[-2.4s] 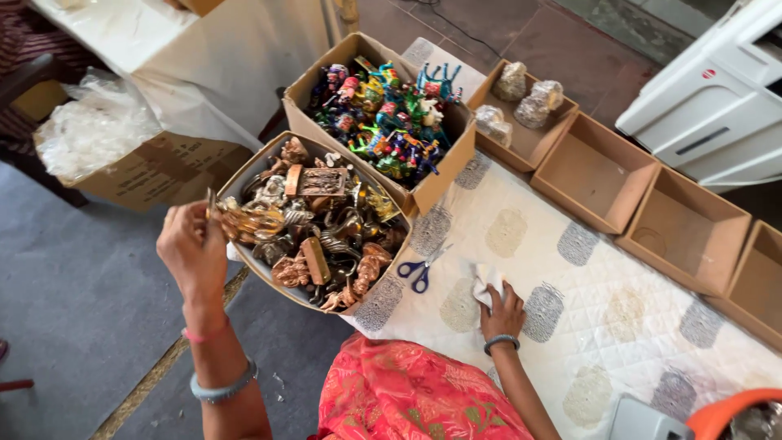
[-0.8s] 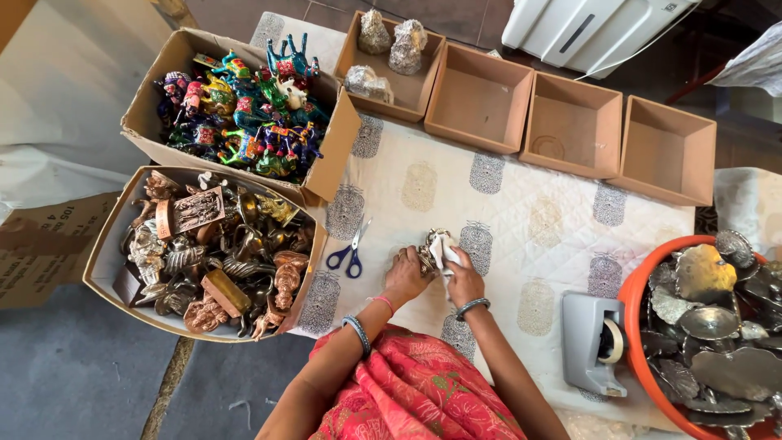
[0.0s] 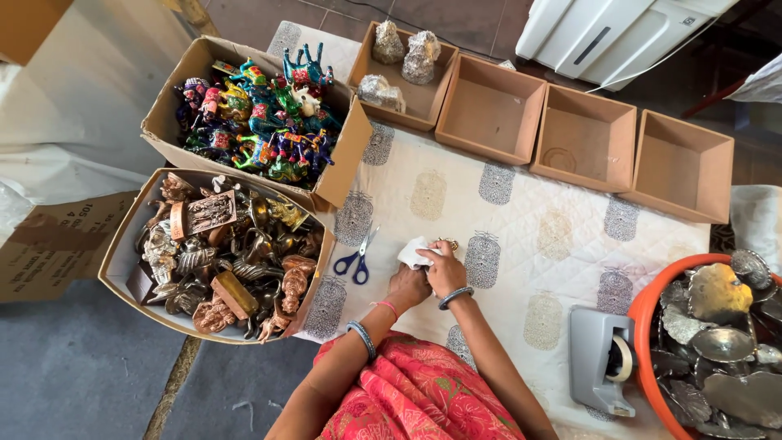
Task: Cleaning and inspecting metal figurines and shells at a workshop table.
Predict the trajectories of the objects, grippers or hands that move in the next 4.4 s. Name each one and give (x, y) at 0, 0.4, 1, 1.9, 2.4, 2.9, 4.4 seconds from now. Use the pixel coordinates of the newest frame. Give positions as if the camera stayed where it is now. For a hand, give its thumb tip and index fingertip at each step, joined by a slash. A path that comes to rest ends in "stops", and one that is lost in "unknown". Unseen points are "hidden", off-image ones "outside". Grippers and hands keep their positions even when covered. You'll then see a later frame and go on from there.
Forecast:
white wiping cloth: (415, 253) (463, 286) (449, 260) (440, 232) (459, 252) (462, 251) (454, 256)
right hand: (437, 266)/(420, 253) (481, 297)/(468, 282) (463, 288)/(451, 270) (456, 245)/(446, 239) (463, 278)/(457, 253) (476, 269)/(467, 255) (456, 276)/(451, 247)

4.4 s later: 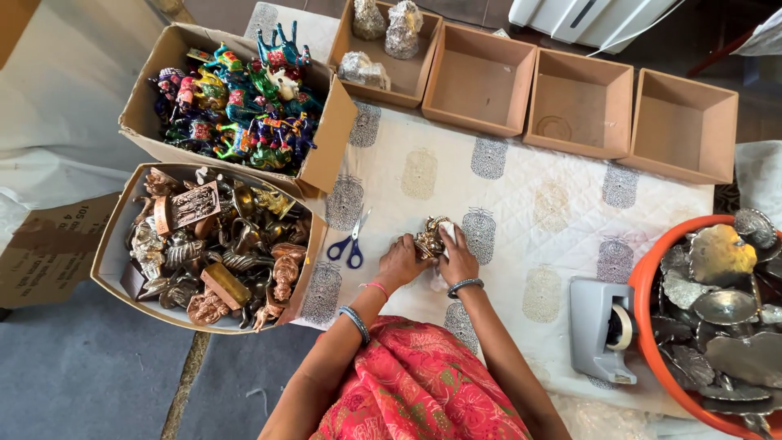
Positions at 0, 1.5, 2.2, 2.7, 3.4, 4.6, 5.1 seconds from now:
white wiping cloth: (446, 235) (439, 239) (432, 215) (450, 219) (442, 224) (460, 263) (450, 231)
right hand: (449, 255)/(442, 225) (454, 252)/(439, 236) (444, 207)/(434, 211) (461, 229)/(449, 209) (457, 237)/(444, 217) (477, 266)/(465, 253) (454, 234)/(454, 223)

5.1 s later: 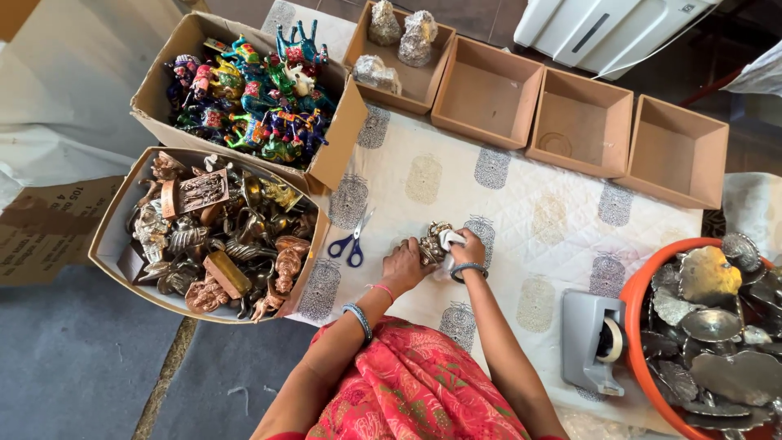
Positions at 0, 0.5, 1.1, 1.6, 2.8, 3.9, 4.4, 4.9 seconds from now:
white wiping cloth: (451, 241) (443, 261) (424, 254) (452, 267) (446, 260) (442, 276) (437, 269) (448, 249)
left hand: (437, 269)/(413, 247) (431, 270)/(413, 248) (425, 269)/(415, 246) (435, 265)/(410, 239) (434, 268)/(411, 245) (425, 250)/(413, 243) (428, 257)/(415, 246) (441, 277)/(422, 254)
right hand: (454, 243)/(455, 233) (454, 264)/(440, 249) (437, 264)/(426, 243) (460, 271)/(456, 250) (453, 268)/(451, 249) (460, 282)/(448, 268) (450, 279)/(442, 253) (461, 263)/(450, 242)

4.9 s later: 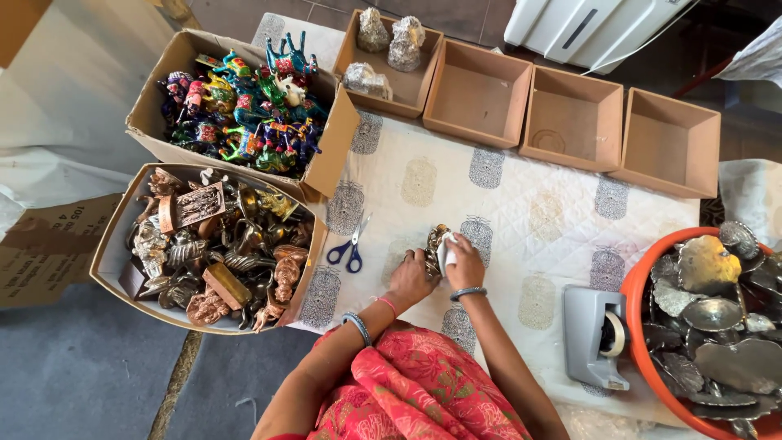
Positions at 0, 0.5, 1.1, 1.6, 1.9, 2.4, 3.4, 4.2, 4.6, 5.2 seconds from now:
golden metal figurine: (435, 249) (449, 240) (448, 245) (439, 257) (440, 258) (440, 254) (434, 246) (428, 252) (413, 250) (418, 260)
white wiping cloth: (445, 251) (444, 270) (423, 262) (448, 261) (463, 252) (466, 237) (453, 249) (469, 243) (425, 276) (419, 250)
left hand: (439, 279)/(419, 257) (436, 287)/(428, 259) (435, 283)/(428, 261) (441, 287)/(420, 264) (439, 288)/(420, 264) (440, 287)/(420, 263) (434, 269)/(415, 239) (423, 254)/(420, 258) (391, 238)/(412, 252) (407, 249)/(412, 257)
right hand: (458, 264)/(446, 244) (466, 275)/(451, 253) (436, 269)/(425, 252) (457, 262)/(447, 254) (469, 242)/(462, 240) (473, 238)/(467, 232) (457, 263)/(455, 245) (480, 249)/(473, 235) (432, 288)/(428, 269) (433, 268)/(416, 247)

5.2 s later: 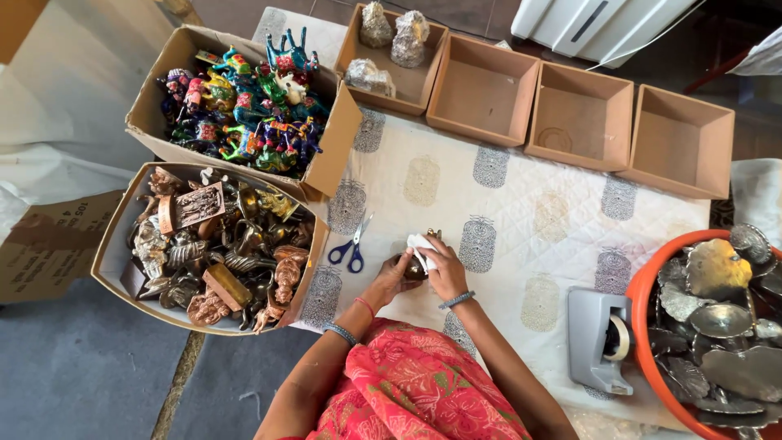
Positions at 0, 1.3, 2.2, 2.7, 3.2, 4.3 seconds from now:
golden metal figurine: (422, 259) (418, 253) (434, 242) (427, 237) (417, 235) (409, 231)
white wiping cloth: (422, 249) (441, 245) (445, 256) (458, 258) (444, 234) (435, 227)
left hand: (410, 249)/(415, 256) (410, 250)/(414, 254) (438, 239)/(441, 233) (426, 248)/(429, 223) (413, 248)/(413, 229) (398, 242)/(396, 224)
right hand: (436, 267)/(419, 247) (452, 259)/(442, 232) (457, 258)/(451, 232) (468, 265)/(469, 238) (456, 237)/(447, 215) (429, 237)/(431, 219)

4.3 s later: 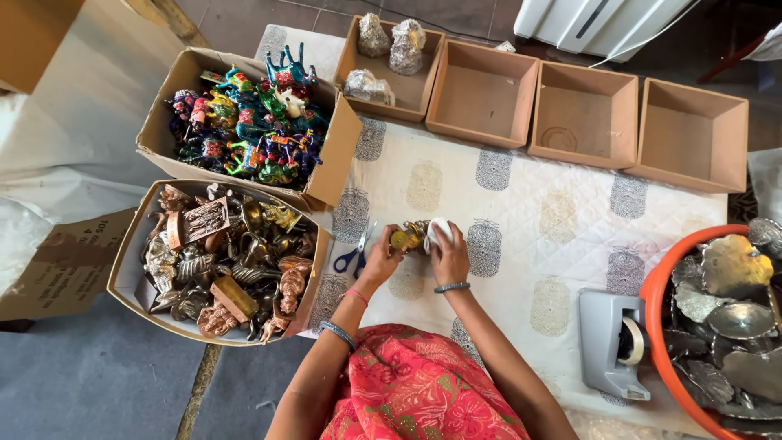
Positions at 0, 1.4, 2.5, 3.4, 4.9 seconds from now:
golden metal figurine: (412, 237) (416, 247) (416, 250) (421, 240) (432, 246)
white wiping cloth: (437, 232) (436, 239) (440, 240) (450, 235) (451, 251)
left hand: (401, 248)/(399, 230) (419, 253)/(411, 240) (421, 259)/(396, 231) (410, 237)/(405, 227) (426, 249)/(430, 235)
right hand: (432, 243)/(433, 224) (436, 255)/(431, 234) (438, 241)/(439, 232) (458, 253)/(450, 231) (453, 264)/(450, 246)

